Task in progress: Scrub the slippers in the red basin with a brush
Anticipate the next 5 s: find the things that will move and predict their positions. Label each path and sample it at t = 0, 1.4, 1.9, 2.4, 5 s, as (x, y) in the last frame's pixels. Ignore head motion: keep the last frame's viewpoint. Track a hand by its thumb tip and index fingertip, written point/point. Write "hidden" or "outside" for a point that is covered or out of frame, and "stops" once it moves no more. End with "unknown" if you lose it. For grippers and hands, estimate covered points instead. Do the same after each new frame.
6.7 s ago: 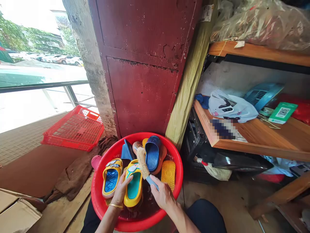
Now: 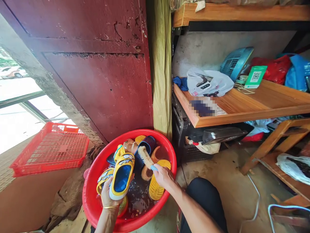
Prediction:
scrub brush with blue handle: (148, 160) (139, 171) (131, 190) (129, 182) (157, 143)
yellow slipper with blue insole: (122, 176) hidden (117, 172) (122, 173) (127, 153)
right hand: (156, 171)/(153, 166) (150, 188)/(145, 177) (150, 197)/(142, 190) (140, 194)/(134, 188) (164, 158)/(162, 150)

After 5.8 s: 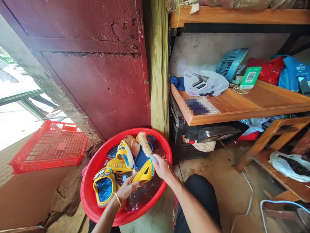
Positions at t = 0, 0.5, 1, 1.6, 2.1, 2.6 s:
scrub brush with blue handle: (147, 148) (128, 162) (138, 153) (123, 171) (130, 181) (125, 173)
yellow slipper with teal insole: (144, 172) (114, 171) (117, 174) (107, 172) (108, 170) (115, 171)
left hand: (143, 183)/(147, 174) (123, 177)/(125, 171) (122, 177)/(123, 171) (111, 173)/(108, 169) (112, 174)/(111, 169) (118, 174)/(117, 168)
right hand: (155, 160)/(152, 154) (148, 171)/(140, 165) (147, 169)/(143, 161) (142, 184)/(136, 174) (146, 187)/(141, 186) (132, 181)/(127, 175)

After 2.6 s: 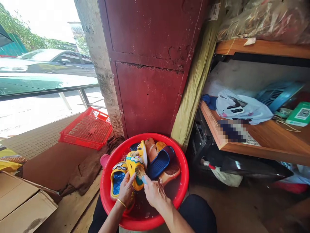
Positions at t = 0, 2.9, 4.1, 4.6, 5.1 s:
scrub brush with blue handle: (142, 175) (159, 162) (157, 169) (146, 173) (149, 170)
yellow slipper with teal insole: (136, 170) (141, 176) (150, 158) stops
yellow slipper with blue insole: (118, 179) (118, 179) (134, 181) hidden hidden
left hand: (137, 174)/(135, 168) (142, 176)/(147, 181) (128, 177)/(127, 168) unknown
right hand: (147, 186)/(144, 178) (166, 183)/(163, 174) (164, 189)/(162, 180) (154, 191)/(152, 181) (159, 187)/(156, 178)

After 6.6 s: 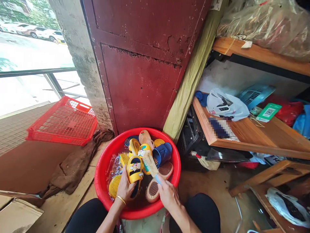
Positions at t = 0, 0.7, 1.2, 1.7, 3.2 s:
scrub brush with blue handle: (153, 168) (140, 178) (140, 181) (159, 180) (140, 168)
yellow slipper with blue insole: (135, 173) (131, 173) hidden hidden (148, 149)
left hand: (136, 179)/(129, 166) (132, 172)/(123, 166) unknown
right hand: (160, 186)/(155, 176) (146, 192)/(141, 181) (148, 195)/(143, 187) (171, 196)/(167, 190) (148, 197)/(149, 179)

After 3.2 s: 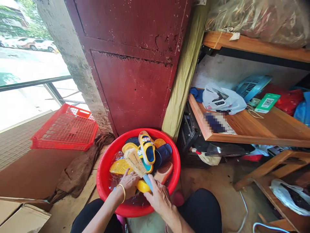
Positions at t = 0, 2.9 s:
right hand: (148, 195)/(148, 177) (146, 184)/(143, 174)

